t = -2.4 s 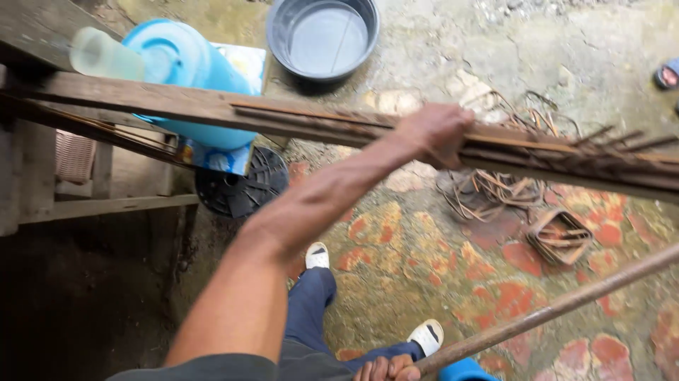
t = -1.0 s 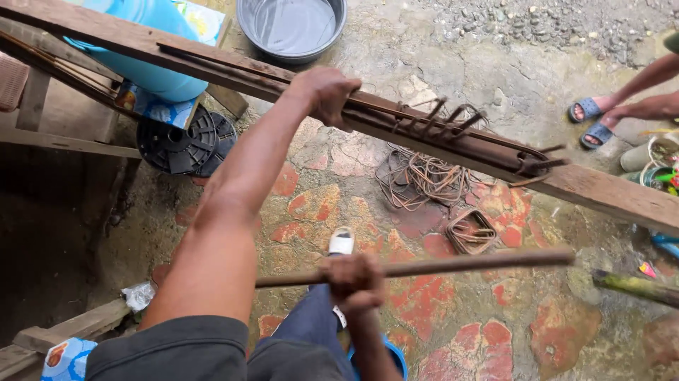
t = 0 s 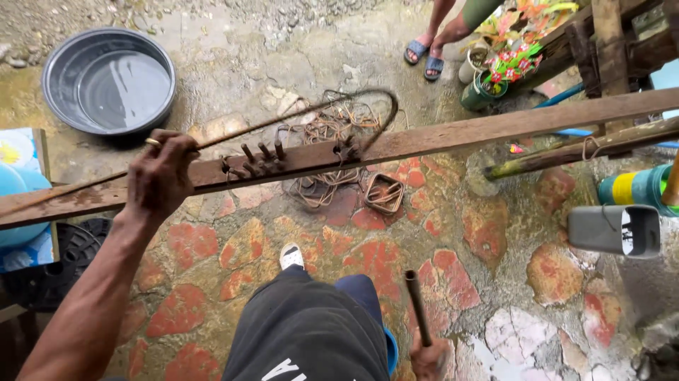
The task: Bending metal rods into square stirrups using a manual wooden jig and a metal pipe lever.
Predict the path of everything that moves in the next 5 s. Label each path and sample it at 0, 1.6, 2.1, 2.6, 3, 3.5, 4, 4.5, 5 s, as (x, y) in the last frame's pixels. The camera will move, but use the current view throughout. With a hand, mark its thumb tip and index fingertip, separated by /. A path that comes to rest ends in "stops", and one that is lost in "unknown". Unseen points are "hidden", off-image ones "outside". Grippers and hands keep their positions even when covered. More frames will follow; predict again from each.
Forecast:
metal pipe lever: (420, 315) (421, 226) (434, 250) (435, 269) (429, 275) (460, 255) (521, 144) (507, 122) (480, 129)
rusty bent rebar rod: (244, 132) hidden hidden (233, 278) (226, 238) (278, 227) (325, 159) (318, 152) (311, 152)
right hand: (418, 330)/(420, 354) (427, 226)/(440, 241) (439, 240)/(448, 260) (428, 260)/(437, 277) (412, 267)/(422, 284) (430, 253)/(440, 259) (488, 157)/(499, 143) (457, 137)/(460, 123) (418, 152)/(429, 119)

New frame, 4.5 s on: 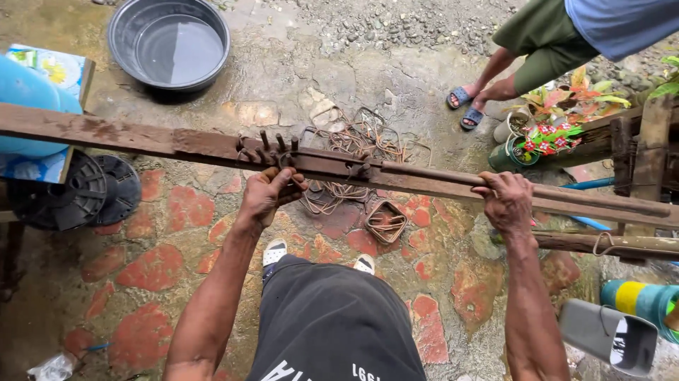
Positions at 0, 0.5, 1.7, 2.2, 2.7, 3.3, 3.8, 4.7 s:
metal pipe lever: (525, 188) (496, 186) (486, 182) (483, 182) (483, 179) (487, 178) (493, 182) (485, 184)
left hand: (291, 168)/(294, 171) (299, 170)/(306, 174) (290, 154)/(290, 151) (299, 167)/(293, 152) (296, 158)/(292, 152) (298, 166)/(301, 148) (306, 176)/(306, 145) (296, 147)/(294, 145)
right hand: (473, 187)/(479, 175) (429, 190)/(449, 162) (569, 219)/(580, 199) (585, 212)/(600, 214) (571, 214)/(585, 223) (576, 215)/(580, 216) (581, 220)/(582, 211) (578, 221)/(580, 226)

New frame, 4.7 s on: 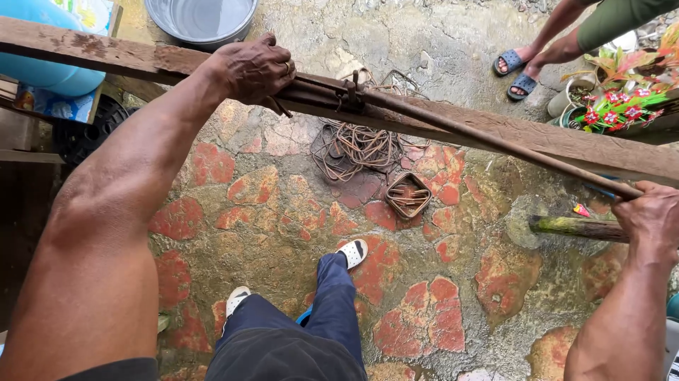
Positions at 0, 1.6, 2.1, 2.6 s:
metal pipe lever: (507, 147) hidden hidden (419, 300)
rusty bent rebar rod: (318, 84) (327, 76) (348, 80) (375, 92)
left hand: (274, 78)/(274, 77) (283, 98)/(281, 71) (294, 116)/(292, 74) (313, 90)/(296, 86)

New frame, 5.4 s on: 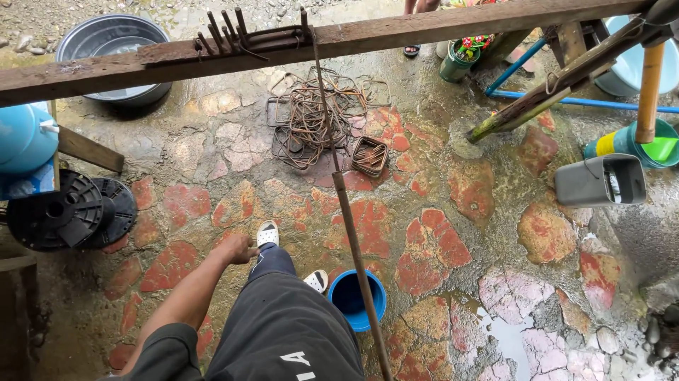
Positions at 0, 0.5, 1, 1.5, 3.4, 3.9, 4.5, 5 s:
metal pipe lever: hidden hidden (350, 262) (339, 154) hidden (361, 108) (439, 33) (451, 25)
rusty bent rebar rod: (317, 69) (317, 69) (317, 69) (317, 69) (351, 86) (272, 126) (232, 114) (261, 98)
left hand: (261, 253)/(252, 252) (257, 255)/(249, 254) (266, 238)/(256, 236) (276, 102)/(269, 73) outside/(310, 8) (247, 39)/(264, 51) (192, 68)/(207, 70) (218, 53)/(230, 52)

